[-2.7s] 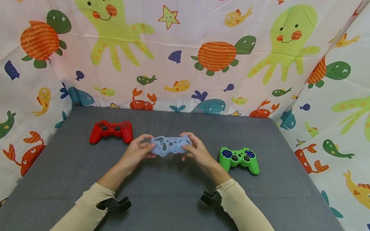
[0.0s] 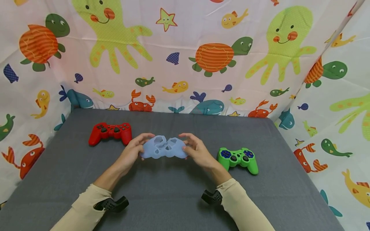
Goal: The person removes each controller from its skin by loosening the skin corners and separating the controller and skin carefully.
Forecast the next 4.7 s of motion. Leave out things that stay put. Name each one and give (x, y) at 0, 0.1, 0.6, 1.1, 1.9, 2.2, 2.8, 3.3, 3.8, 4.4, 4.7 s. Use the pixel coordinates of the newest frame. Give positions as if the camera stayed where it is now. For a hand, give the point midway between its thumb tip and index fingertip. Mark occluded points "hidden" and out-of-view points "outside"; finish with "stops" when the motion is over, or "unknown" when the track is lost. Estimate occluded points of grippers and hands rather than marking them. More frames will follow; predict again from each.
light blue silicone controller skin: (164, 148) (164, 148) (165, 144) (163, 142) (156, 143) (150, 146) (136, 154) (122, 160) (109, 165) (97, 166) (92, 168)
left hand: (152, 142) (152, 141) (152, 137) (150, 135) (142, 137) (137, 139) (122, 148) (107, 153) (95, 157) (84, 159) (78, 161)
right hand: (182, 141) (183, 141) (184, 139) (182, 140) (178, 143) (172, 147) (159, 153) (146, 159) (134, 163) (122, 166) (116, 168)

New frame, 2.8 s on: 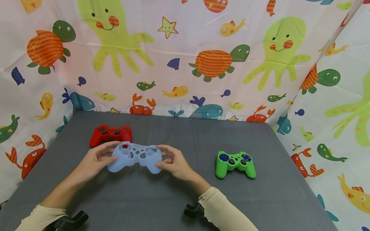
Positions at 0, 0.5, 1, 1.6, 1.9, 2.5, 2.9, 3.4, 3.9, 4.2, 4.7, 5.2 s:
light blue silicone controller skin: (136, 156) (122, 161) (110, 166) (97, 167) (92, 169) (87, 171) (84, 171) (85, 173) stops
left hand: (122, 149) (108, 154) (96, 158) (85, 160) (79, 162) (73, 163) (72, 163) (71, 165) (69, 168) (69, 166) (69, 161) (77, 153)
right hand: (158, 155) (146, 160) (134, 165) (122, 167) (116, 169) (111, 171) (109, 172) (107, 173) (110, 173) (110, 172) (113, 167) (122, 157)

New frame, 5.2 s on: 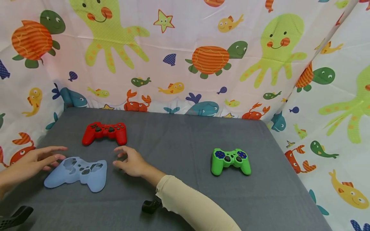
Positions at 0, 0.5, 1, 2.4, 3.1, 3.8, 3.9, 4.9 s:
red game controller: (105, 132) (105, 132) (105, 132) (106, 136) (105, 136) (110, 138) (111, 138) (126, 146)
left hand: (69, 151) (76, 141) (80, 129) (92, 134) (90, 134) (93, 135) (95, 135) (108, 143)
right hand: (116, 156) (121, 147) (123, 141) (127, 137) (128, 136) (133, 139) (135, 140) (150, 147)

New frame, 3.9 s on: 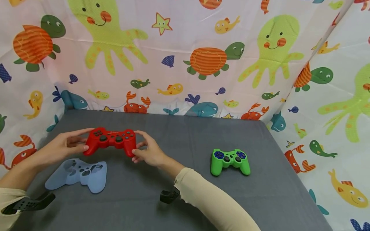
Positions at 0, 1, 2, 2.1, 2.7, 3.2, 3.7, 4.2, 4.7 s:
red game controller: (110, 139) (125, 147) (131, 160) (131, 161) (130, 169) (129, 170) stops
left hand: (95, 137) (108, 144) (115, 159) (115, 161) (116, 167) (115, 169) (114, 171) (114, 171) (114, 164)
right hand: (134, 141) (149, 147) (154, 161) (154, 162) (153, 168) (152, 170) (152, 171) (151, 171) (155, 167)

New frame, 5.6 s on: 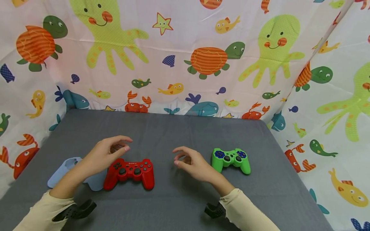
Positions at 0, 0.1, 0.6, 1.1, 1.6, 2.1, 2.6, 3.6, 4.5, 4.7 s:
blue controller in green skin: (230, 159) (230, 159) (230, 159) (230, 159) (230, 159) (230, 159) (230, 159) (230, 159) (219, 146) (215, 142)
left hand: (133, 146) (137, 144) (159, 143) (181, 148) (196, 151) (209, 153) (216, 154) (216, 156) (205, 144) (200, 141)
right hand: (175, 157) (178, 155) (195, 151) (211, 148) (227, 146) (241, 150) (248, 152) (244, 155) (234, 142) (230, 139)

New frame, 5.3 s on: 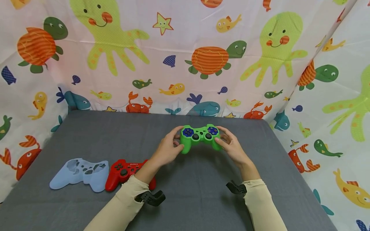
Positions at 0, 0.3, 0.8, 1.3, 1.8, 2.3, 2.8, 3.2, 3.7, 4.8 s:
blue controller in green skin: (201, 135) (198, 138) (196, 144) (194, 149) (195, 153) (195, 158) (196, 161) (196, 162) (196, 164) (195, 155)
left hand: (185, 136) (184, 136) (182, 139) (181, 144) (184, 146) (189, 146) (192, 155) (191, 158) (189, 162) (183, 152)
right hand: (216, 133) (214, 136) (212, 143) (211, 146) (212, 148) (207, 151) (207, 157) (207, 158) (207, 161) (207, 153)

